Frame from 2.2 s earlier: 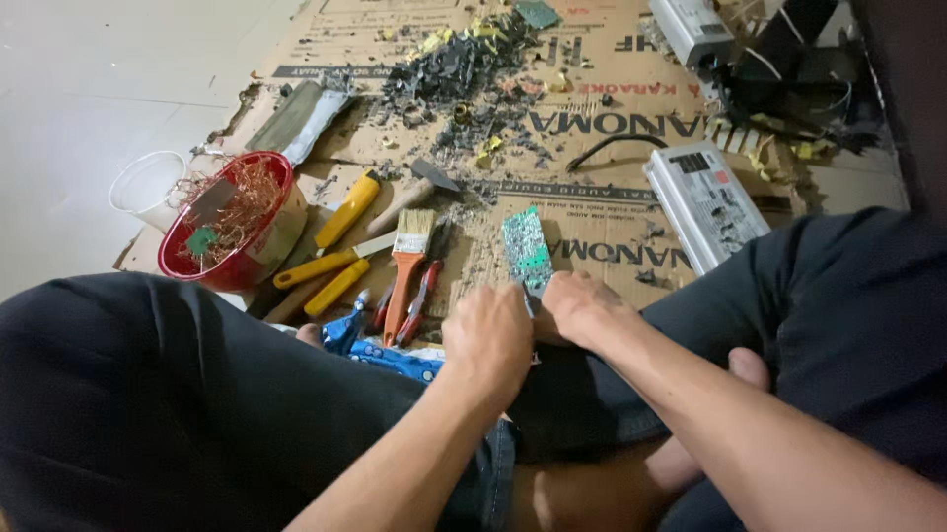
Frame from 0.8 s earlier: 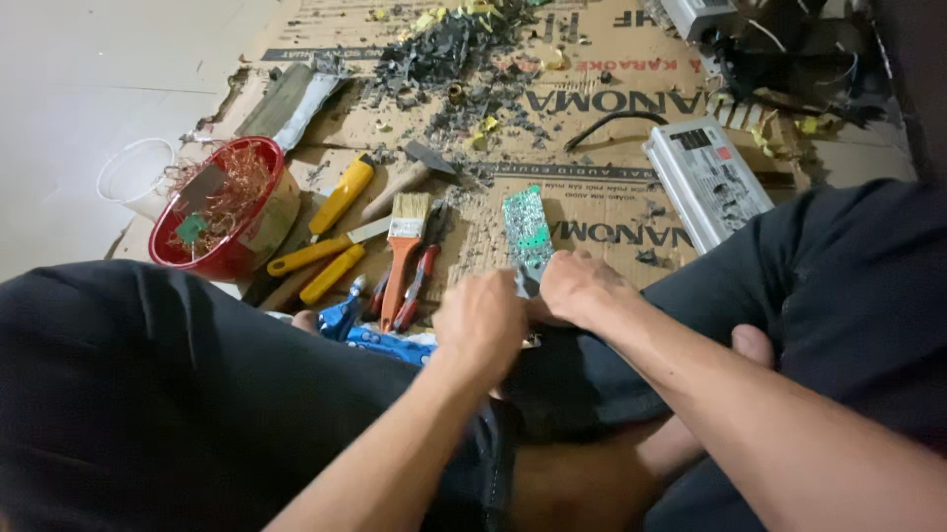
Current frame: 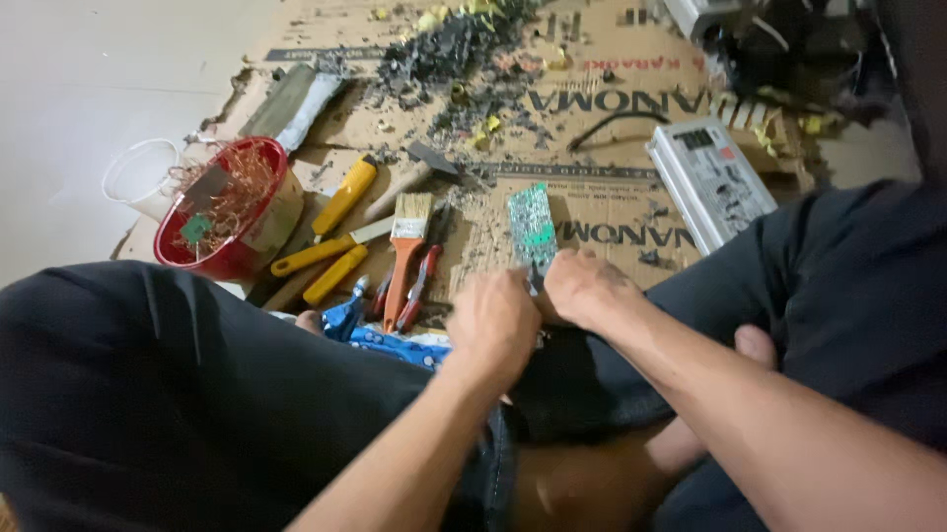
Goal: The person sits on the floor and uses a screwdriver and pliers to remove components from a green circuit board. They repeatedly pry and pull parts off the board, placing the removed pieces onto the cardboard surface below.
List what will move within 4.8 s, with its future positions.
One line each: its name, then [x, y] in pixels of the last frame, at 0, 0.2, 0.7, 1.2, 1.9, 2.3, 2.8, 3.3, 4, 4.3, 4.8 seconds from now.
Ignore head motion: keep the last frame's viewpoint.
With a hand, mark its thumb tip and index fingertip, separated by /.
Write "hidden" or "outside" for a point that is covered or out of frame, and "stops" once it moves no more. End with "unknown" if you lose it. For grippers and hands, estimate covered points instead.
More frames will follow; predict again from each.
green circuit board: [533, 231] [537, 232] [533, 230] [533, 232] [503, 270] stops
left hand: [517, 291]/[531, 298] [521, 284]/[533, 299] [523, 295]/[530, 289] [528, 279]/[533, 272] [488, 306]/[509, 301] [495, 315]/[513, 310] [503, 290]/[512, 295] [487, 301]/[498, 289] [490, 313]/[506, 284] [500, 306]/[512, 277] [502, 311]/[516, 303]
right hand: [565, 281]/[569, 275] [568, 276]/[573, 275] [563, 280]/[567, 274] [551, 288]/[570, 271] [534, 288]/[539, 248] [535, 291]/[534, 259] [544, 279]/[542, 245] [535, 285]/[539, 244] [538, 287]/[538, 247] [543, 284]/[541, 244] [537, 291]/[542, 247]

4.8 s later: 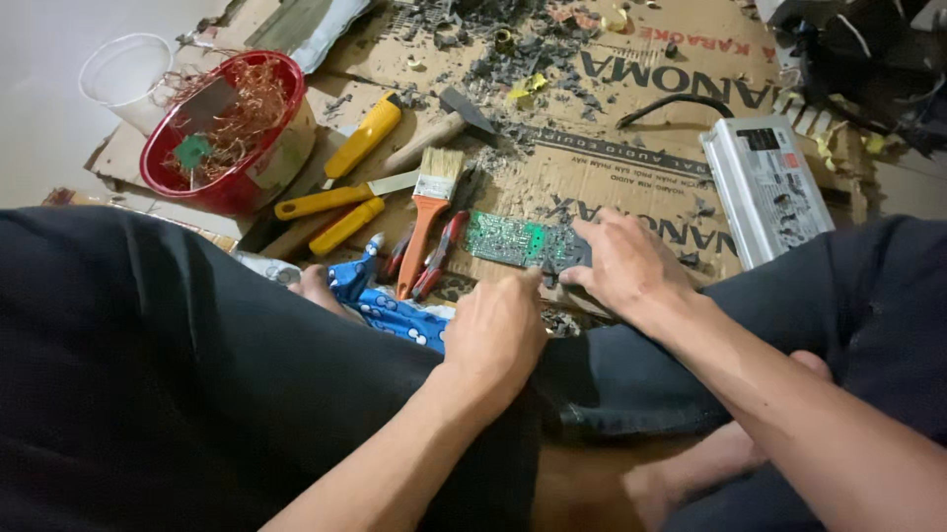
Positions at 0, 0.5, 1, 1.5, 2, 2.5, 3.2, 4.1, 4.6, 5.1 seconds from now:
green circuit board: [531, 244] [533, 237] [533, 221] [534, 234] [545, 219] [558, 231] stops
knife with long yellow handle: [340, 198] [340, 198] [340, 198] [340, 198] [382, 189] [386, 210] [392, 242] [381, 260] [390, 265] [390, 244]
left hand: [531, 299]/[543, 290] [540, 268]/[543, 263] [555, 257]/[561, 250] [525, 281]/[535, 286] [364, 194]/[367, 193] [391, 189]/[386, 198] [471, 226]/[470, 237] [473, 242]/[471, 256] [479, 261]/[476, 281] [482, 236]/[478, 242]
right hand: [565, 279]/[575, 232] [571, 273]/[575, 227] [574, 241]/[575, 239] [562, 269]/[576, 229] [582, 275]/[601, 222] [582, 275]/[614, 235] [556, 281]/[599, 248] [554, 283]/[595, 251] [564, 289]/[601, 248] [562, 287]/[599, 249]

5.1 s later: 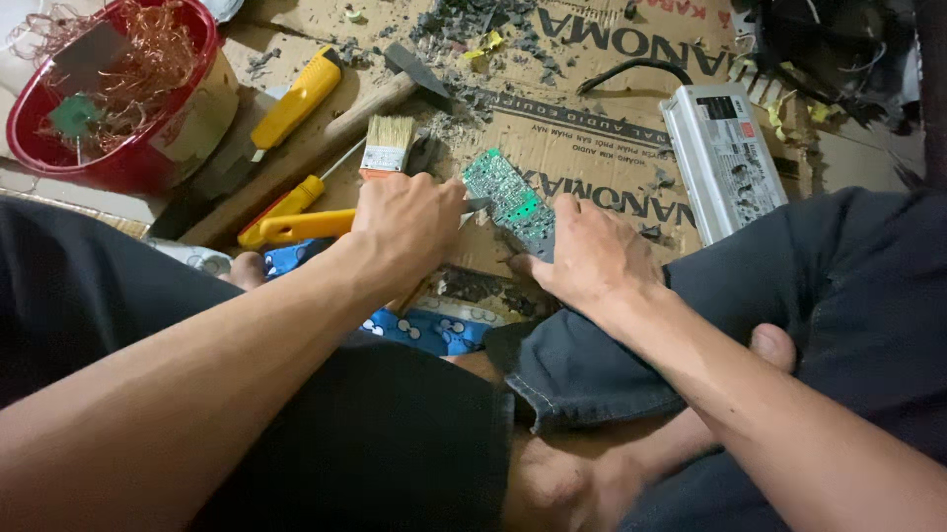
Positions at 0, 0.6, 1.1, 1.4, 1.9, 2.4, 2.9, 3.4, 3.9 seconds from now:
knife with long yellow handle: [337, 223] [348, 231] [347, 234] [342, 238] [345, 239] [341, 240] [341, 231] [345, 231] [309, 275]
left hand: [441, 212]/[437, 218] [463, 221]/[450, 242] [468, 227]/[459, 241] [477, 238]/[457, 251] [478, 232]/[454, 246] [481, 212]/[454, 233] [483, 212]/[454, 231] [458, 228]/[449, 242] [489, 240]/[465, 246]
right hand: [527, 264]/[564, 222] [511, 271]/[564, 226] [514, 263]/[564, 220] [525, 265]/[565, 223] [524, 263]/[564, 220] [526, 256]/[574, 227] [524, 246]/[573, 233] [511, 242]/[570, 231] [523, 260]/[570, 232]

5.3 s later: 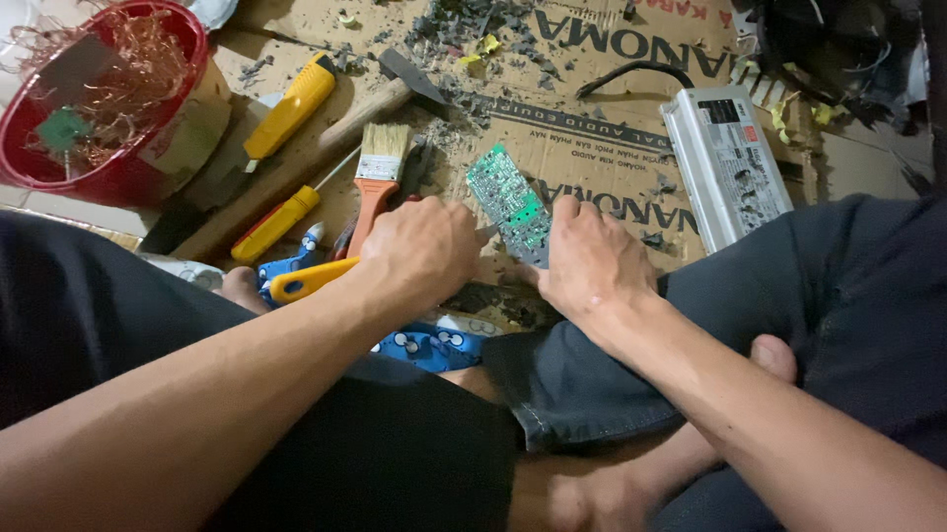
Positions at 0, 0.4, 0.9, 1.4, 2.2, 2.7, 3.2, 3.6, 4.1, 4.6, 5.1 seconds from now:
knife with long yellow handle: [334, 272] [334, 264] [333, 254] [333, 245] [349, 242] [338, 250] [326, 259] [296, 281] [327, 278] [317, 253] [311, 261]
left hand: [464, 236]/[453, 251] [465, 253]/[461, 260] [464, 265]/[457, 256] [485, 224]/[448, 227] [479, 228]/[453, 238] [502, 234]/[478, 242] [495, 212]/[475, 227] [468, 206]/[451, 222] [473, 233]/[472, 256] [458, 254]/[442, 253] [466, 252]/[443, 257]
right hand: [525, 267]/[568, 226] [529, 267]/[572, 221] [528, 273]/[570, 226] [528, 263]/[570, 228] [553, 256]/[572, 214] [541, 258]/[573, 215] [563, 247]/[572, 200] [532, 234]/[530, 242] [527, 236]/[528, 240] [538, 220]/[535, 233] [526, 236]/[531, 221]

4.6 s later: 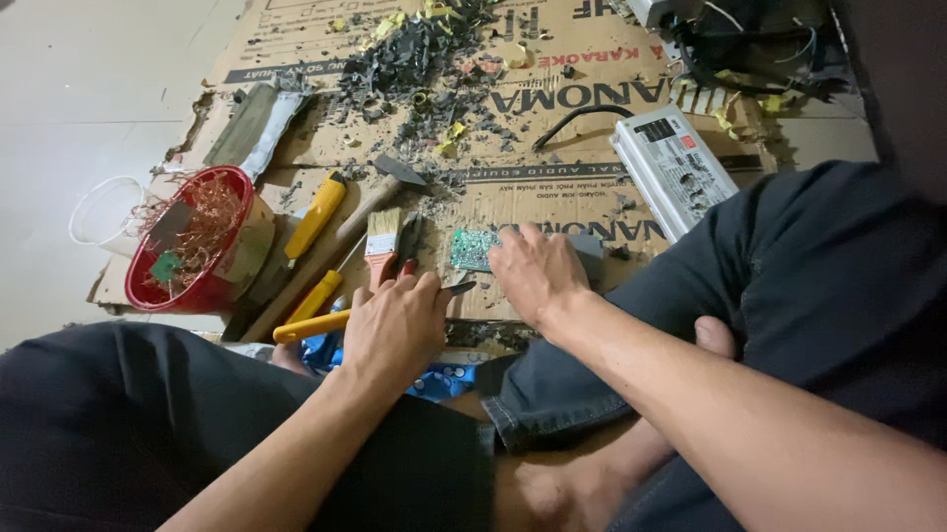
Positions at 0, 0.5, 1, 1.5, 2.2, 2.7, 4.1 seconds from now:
green circuit board: [488, 251] [485, 252] [510, 259] [496, 274] [503, 273] [493, 267] [491, 264]
knife with long yellow handle: [333, 322] [326, 329] [327, 333] [363, 309] [373, 276] [381, 317] [367, 300]
left hand: [445, 302]/[434, 304] [448, 299]/[431, 306] [457, 296]/[435, 309] [483, 292]/[464, 302] [482, 291]/[472, 294] [489, 306]/[482, 323] [475, 286]/[467, 289]
right hand: [510, 260]/[511, 271] [507, 275]/[510, 262] [537, 288]/[537, 239] [524, 294]/[516, 244] [529, 294]/[520, 253] [519, 292]/[519, 249] [512, 288]/[517, 243]

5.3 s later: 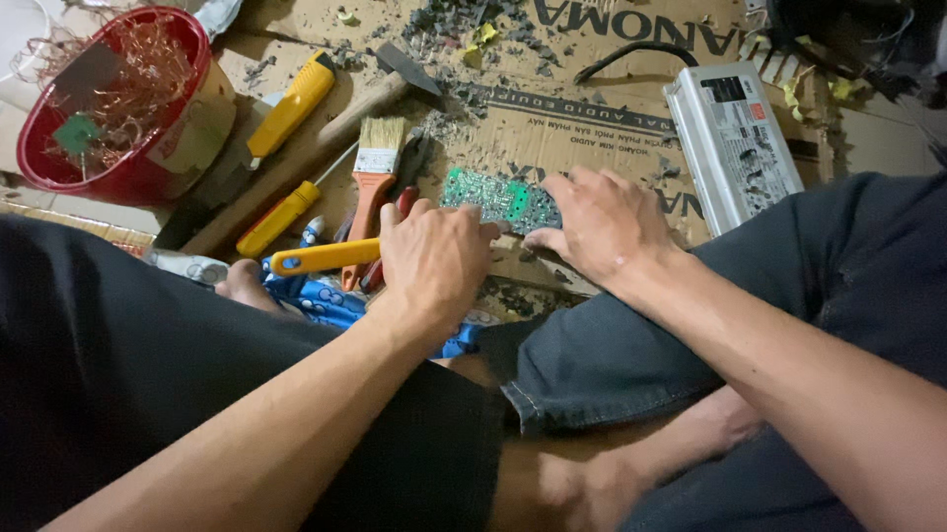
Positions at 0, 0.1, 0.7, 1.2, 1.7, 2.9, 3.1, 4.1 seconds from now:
knife with long yellow handle: [354, 253] [352, 244] [361, 225] [359, 220] [361, 223] [365, 225] [367, 235] [368, 241]

